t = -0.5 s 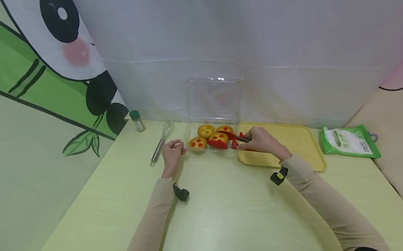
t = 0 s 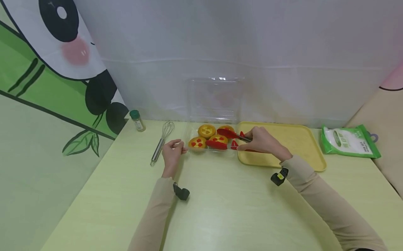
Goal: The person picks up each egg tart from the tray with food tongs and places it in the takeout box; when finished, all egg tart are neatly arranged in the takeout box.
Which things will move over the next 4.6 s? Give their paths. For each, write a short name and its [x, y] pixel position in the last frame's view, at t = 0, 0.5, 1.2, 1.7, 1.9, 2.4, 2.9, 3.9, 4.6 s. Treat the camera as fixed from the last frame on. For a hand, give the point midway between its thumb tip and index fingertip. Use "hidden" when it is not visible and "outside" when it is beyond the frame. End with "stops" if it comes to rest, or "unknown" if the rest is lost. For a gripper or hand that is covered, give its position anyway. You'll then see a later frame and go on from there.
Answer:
red food tongs: [236, 142] [237, 143] [291, 161] [352, 191] [359, 199] [353, 204] stops
left hand: [177, 141] [177, 141] [177, 141] [177, 141] [177, 141] [177, 141] [177, 140] [177, 132] [183, 118]
right hand: [235, 149] [234, 149] [287, 162] [348, 190] [358, 197] [346, 209] unknown

